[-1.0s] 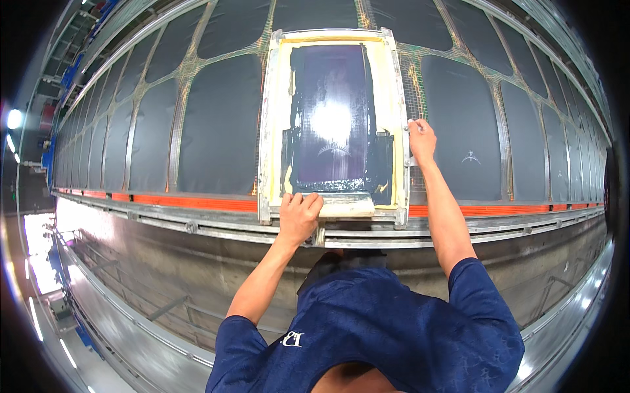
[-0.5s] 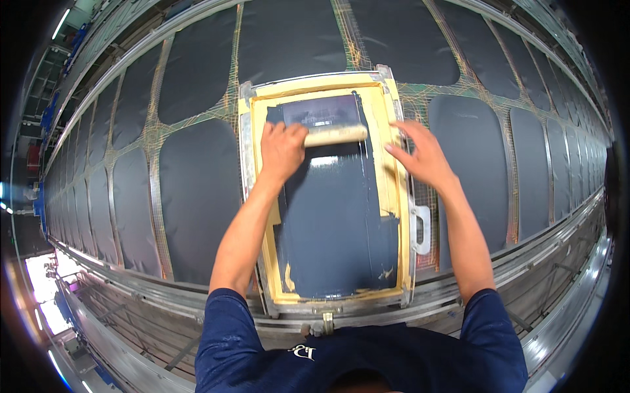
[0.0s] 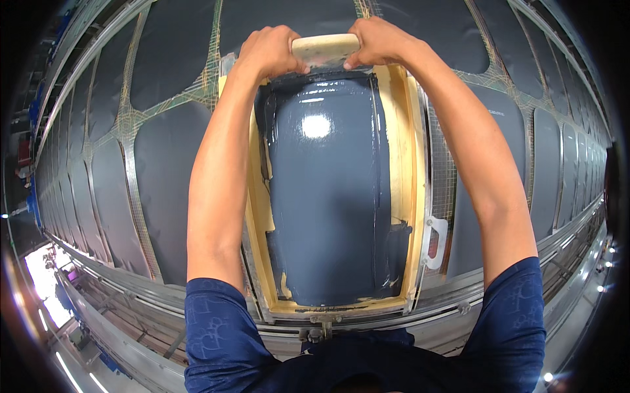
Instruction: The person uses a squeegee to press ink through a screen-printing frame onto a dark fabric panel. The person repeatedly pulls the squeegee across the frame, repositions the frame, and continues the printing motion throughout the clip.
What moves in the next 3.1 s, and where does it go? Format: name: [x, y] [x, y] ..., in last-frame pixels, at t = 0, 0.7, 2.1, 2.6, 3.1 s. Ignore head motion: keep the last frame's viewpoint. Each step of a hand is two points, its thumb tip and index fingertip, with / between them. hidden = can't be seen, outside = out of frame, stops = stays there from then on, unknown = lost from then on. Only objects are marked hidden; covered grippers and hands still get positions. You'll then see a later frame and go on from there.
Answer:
wooden-handled squeegee: [325, 48] [344, 273] [337, 158] [342, 281] [342, 293]
metal screen-printing frame with yellow tape: [325, 177] [325, 177] [325, 177] [325, 177] [344, 163]
left hand: [303, 72]/[296, 50] [321, 279]/[317, 275] [314, 178]/[310, 160] [316, 284]/[315, 282] [308, 293]/[310, 289]
right hand: [352, 66]/[357, 52] [361, 274]/[368, 267] [362, 175]/[363, 155] [386, 248]/[398, 224] [451, 184]/[452, 183]

